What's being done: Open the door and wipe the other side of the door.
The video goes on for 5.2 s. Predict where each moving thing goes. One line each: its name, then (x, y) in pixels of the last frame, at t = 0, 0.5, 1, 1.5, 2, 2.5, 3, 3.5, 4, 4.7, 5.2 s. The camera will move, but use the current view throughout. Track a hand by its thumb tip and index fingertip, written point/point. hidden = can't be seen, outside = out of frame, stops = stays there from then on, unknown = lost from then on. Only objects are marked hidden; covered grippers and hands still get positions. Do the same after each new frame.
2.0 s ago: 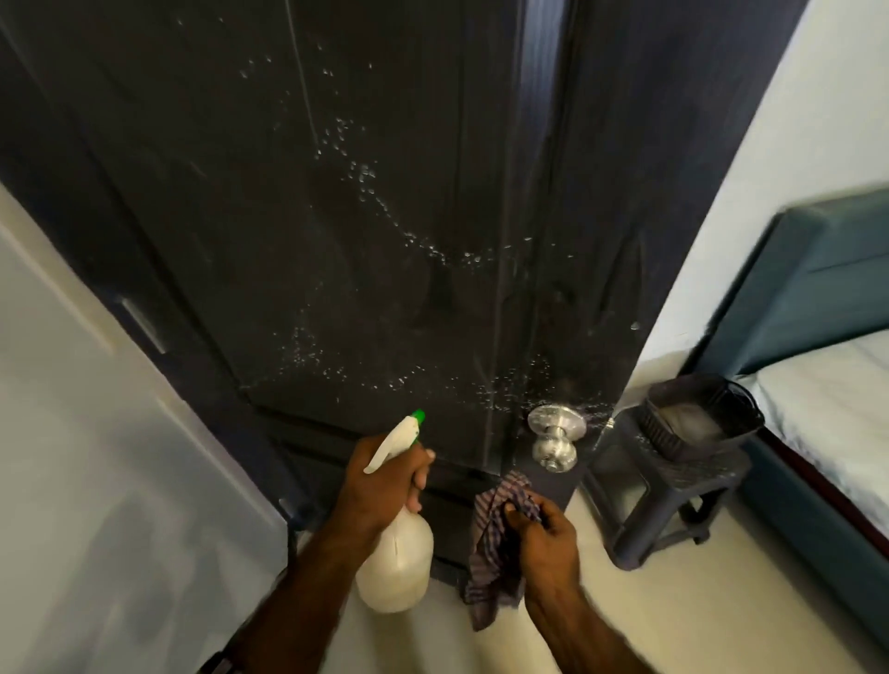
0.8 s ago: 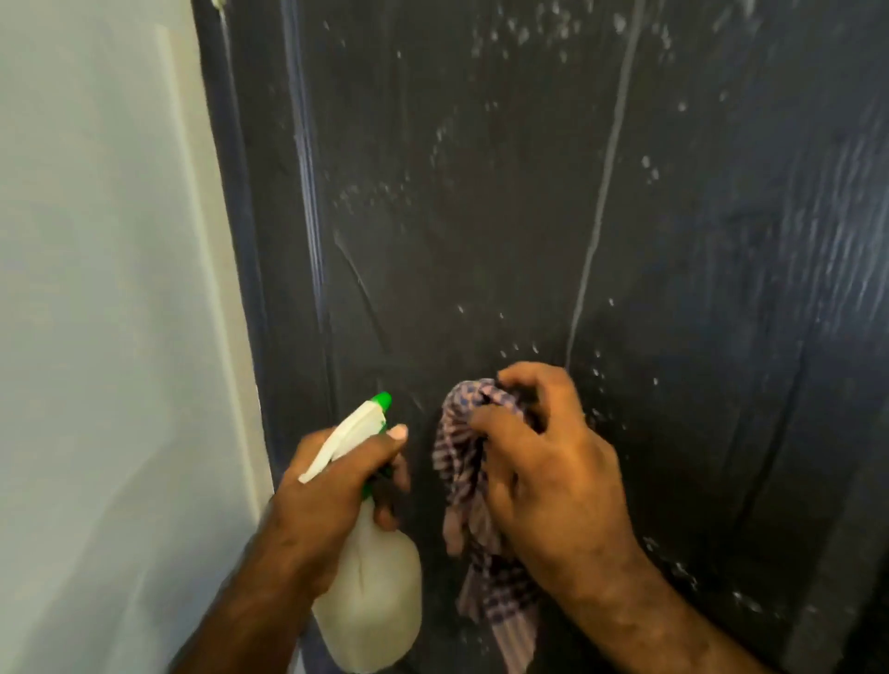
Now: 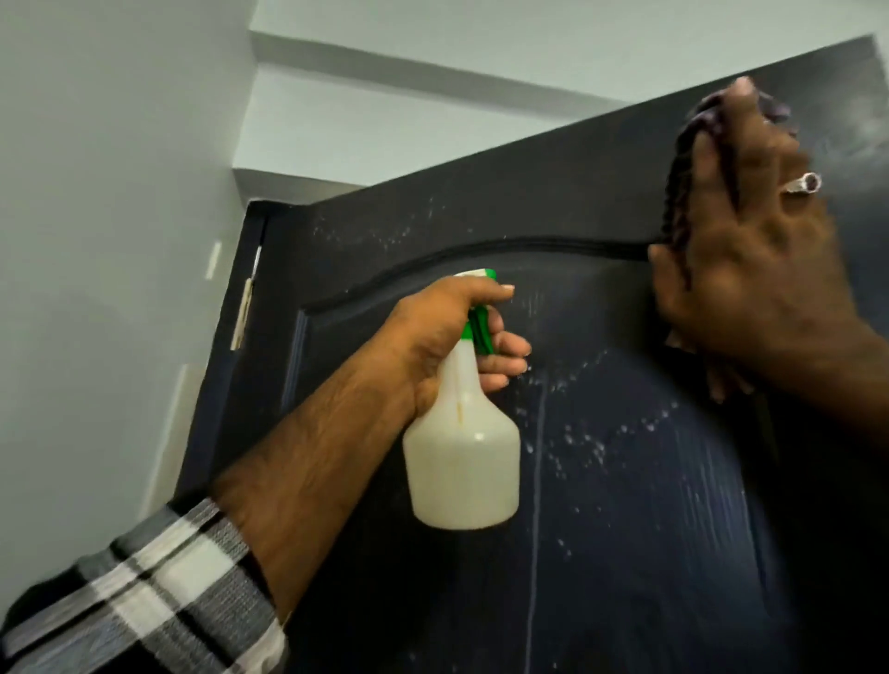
white spray bottle with green nozzle: (463, 420) (651, 295) (625, 282) (474, 288) (435, 301) (368, 326) (301, 348) (233, 362) (244, 369) (226, 422) (188, 500)
purple checkered cloth: (694, 229) (841, 233) (781, 230) (613, 230) (583, 191) (530, 187) (445, 255) (306, 315) (298, 259) (290, 275) (259, 360)
left hand: (513, 297)/(508, 331) (700, 175)/(696, 209) (672, 174)/(666, 195) (519, 192)/(516, 206) (474, 213)/(473, 229) (408, 243)/(403, 260) (331, 270)/(329, 284) (257, 285)/(262, 299) (248, 292)/(242, 294) (241, 341)/(239, 345) (194, 397)/(198, 402)
right hand: (671, 236)/(734, 117) (836, 197)/outside (740, 217)/(802, 129) (594, 228)/(597, 180) (545, 185)/(575, 125) (500, 184)/(529, 134) (421, 252)/(423, 203) (279, 325)/(274, 285) (269, 255)/(262, 227) (269, 279)/(263, 244) (250, 370)/(226, 340)

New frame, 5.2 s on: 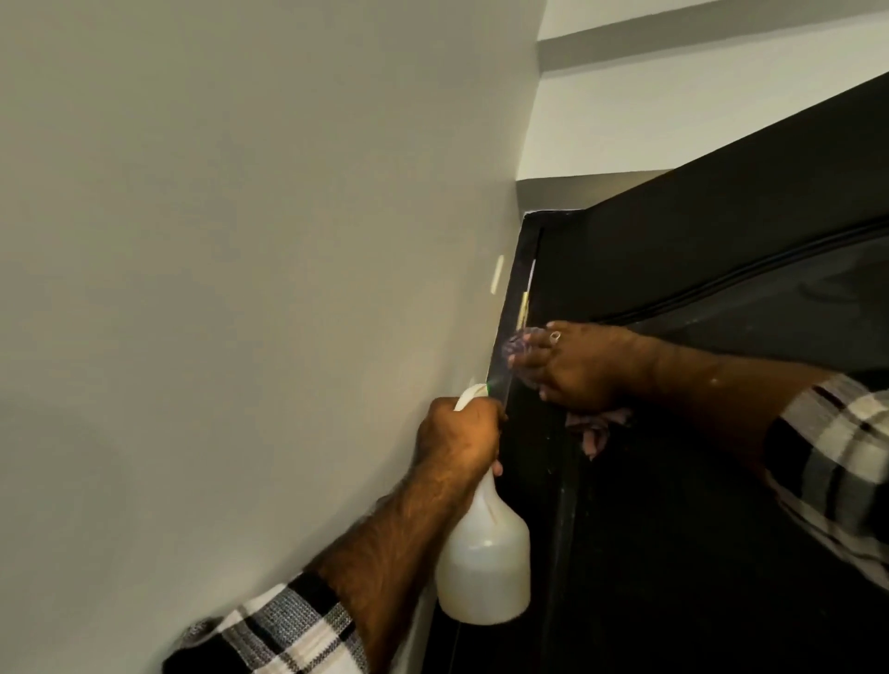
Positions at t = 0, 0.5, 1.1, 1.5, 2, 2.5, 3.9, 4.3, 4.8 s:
white spray bottle with green nozzle: (485, 528) (462, 617) (500, 509) (515, 495) (691, 426) outside outside outside (634, 473)
purple checkered cloth: (545, 378) (539, 421) (603, 401) (659, 365) outside hidden hidden outside (779, 300)
left hand: (491, 414)/(492, 419) (489, 476)/(491, 493) (523, 391)/(531, 410) (549, 382)/(547, 392) (755, 302)/(757, 325) outside outside outside (690, 370)/(703, 379)
right hand: (536, 389)/(510, 354) (523, 447)/(499, 393) (597, 422)/(580, 371) (654, 370)/(638, 318) outside/(850, 322) unknown

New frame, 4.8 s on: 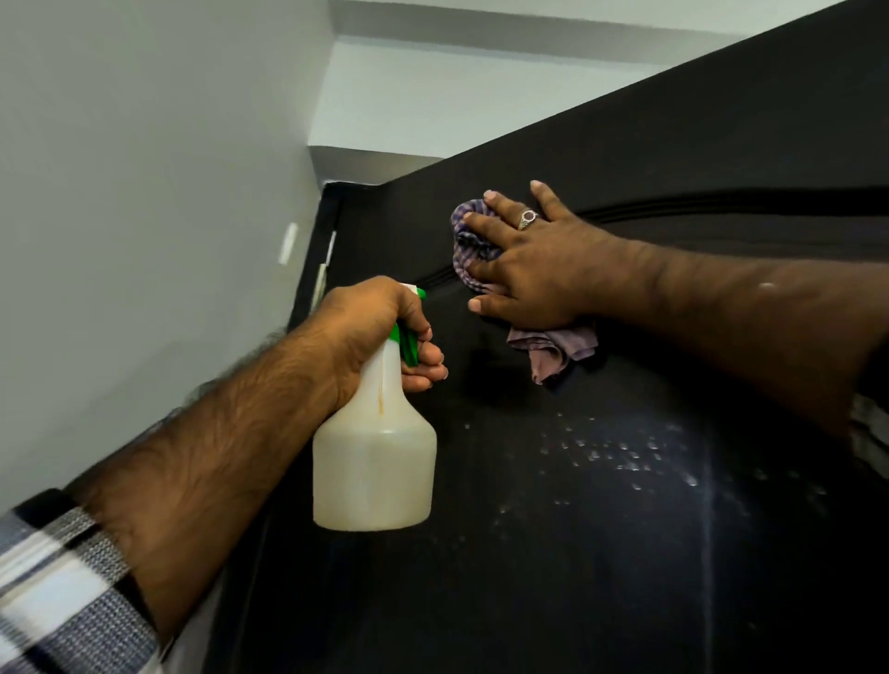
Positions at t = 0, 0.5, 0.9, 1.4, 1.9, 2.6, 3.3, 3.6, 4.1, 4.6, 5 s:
white spray bottle with green nozzle: (376, 428) (241, 529) (304, 526) outside outside (288, 642) outside outside outside outside outside
purple checkered cloth: (497, 278) (376, 351) (461, 391) outside outside (421, 407) (652, 480) outside outside outside outside
left hand: (422, 335)/(435, 343) (293, 425)/(305, 422) (366, 410)/(377, 410) (747, 516)/(767, 519) (686, 512)/(696, 532) (360, 488)/(363, 499) (518, 534)/(520, 533) (799, 568)/(812, 584) outside outside outside
right hand: (469, 300)/(460, 258) (346, 375)/(361, 296) (434, 413)/(447, 330) outside outside (391, 428)/(418, 347) (625, 488)/(645, 400) outside outside outside outside

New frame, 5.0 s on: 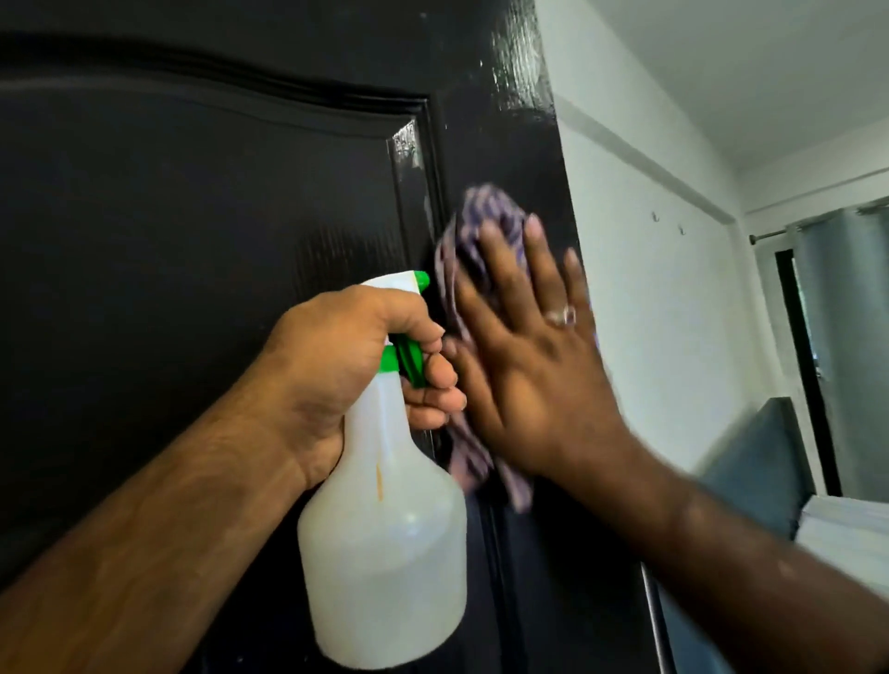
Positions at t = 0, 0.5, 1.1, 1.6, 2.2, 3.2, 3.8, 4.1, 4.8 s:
white spray bottle with green nozzle: (382, 500) (336, 628) outside outside outside outside outside outside outside
purple checkered cloth: (479, 320) (460, 315) (492, 376) (559, 370) (350, 442) (34, 542) outside outside outside
left hand: (440, 344)/(451, 354) (393, 449)/(405, 454) (451, 551)/(450, 573) (452, 574)/(464, 601) (281, 619)/(289, 656) outside outside outside outside
right hand: (461, 338)/(465, 268) (434, 330)/(444, 259) (461, 394)/(476, 316) (518, 374)/(551, 306) (313, 485)/(338, 393) outside/(3, 470) outside outside outside

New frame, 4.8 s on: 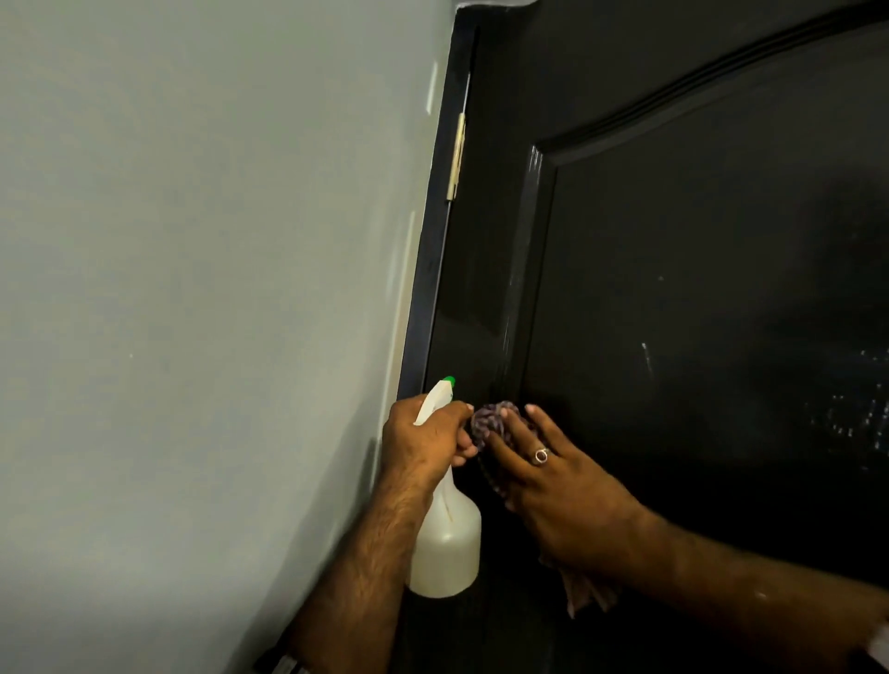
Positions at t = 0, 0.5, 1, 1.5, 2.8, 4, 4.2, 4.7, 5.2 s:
white spray bottle with green nozzle: (444, 509) (420, 524) (413, 540) (408, 627) outside outside outside outside outside
purple checkered cloth: (507, 456) (442, 392) (431, 397) (436, 406) (507, 429) (518, 606) (657, 651) (576, 575) outside
left hand: (463, 399)/(456, 403) (421, 429)/(427, 435) (421, 441)/(423, 449) (423, 533)/(423, 532) (442, 575)/(448, 585) (469, 636)/(464, 626) (526, 661)/(537, 672) outside outside
right hand: (516, 509)/(491, 455) (440, 425)/(416, 380) (429, 432)/(408, 383) (428, 438)/(409, 385) (502, 452)/(492, 387) outside/(496, 579) outside/(646, 619) (599, 615)/(579, 536) outside/(766, 669)

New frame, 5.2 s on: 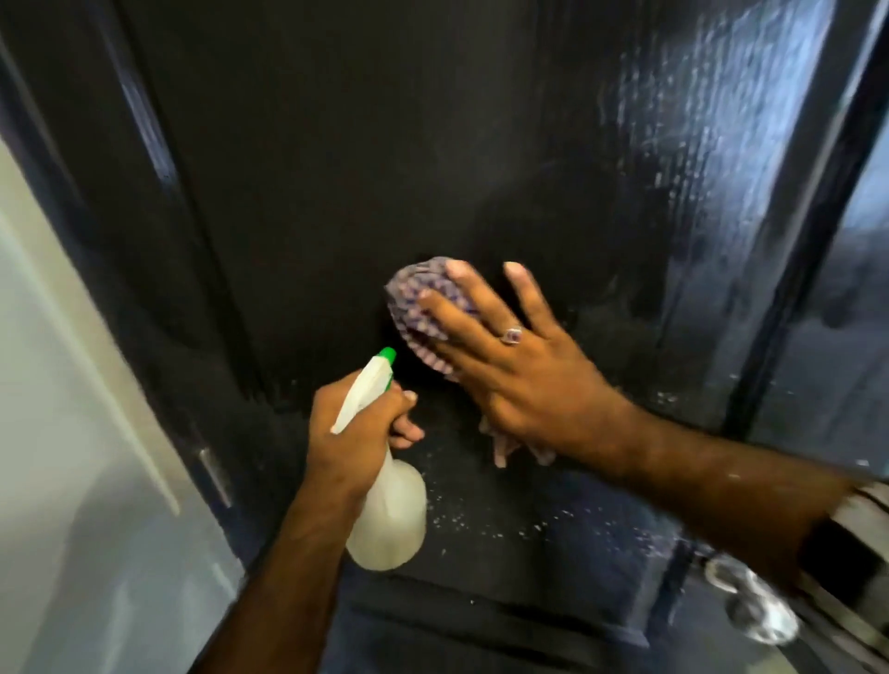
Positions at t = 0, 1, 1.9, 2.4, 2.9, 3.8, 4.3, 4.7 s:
white spray bottle with green nozzle: (385, 486) (649, 584) (664, 490) (620, 456) (634, 442) (695, 437) (694, 444) (665, 489)
purple checkered cloth: (442, 333) (813, 510) (787, 279) (796, 260) (785, 287) (825, 345) (857, 319) (745, 412)
left hand: (402, 394)/(404, 401) (760, 521)/(737, 531) (709, 414)/(702, 438) (654, 380)/(643, 417) (684, 350)/(668, 391) (738, 342)/(727, 373) (752, 357)/(726, 381) (708, 395)/(693, 425)
right hand: (473, 362)/(440, 307) (857, 446)/(774, 425) (756, 299)/(804, 250) (754, 314)/(766, 246) (733, 336)/(761, 269) (763, 373)/(813, 307) (796, 353)/(857, 281) (730, 449)/(730, 396)

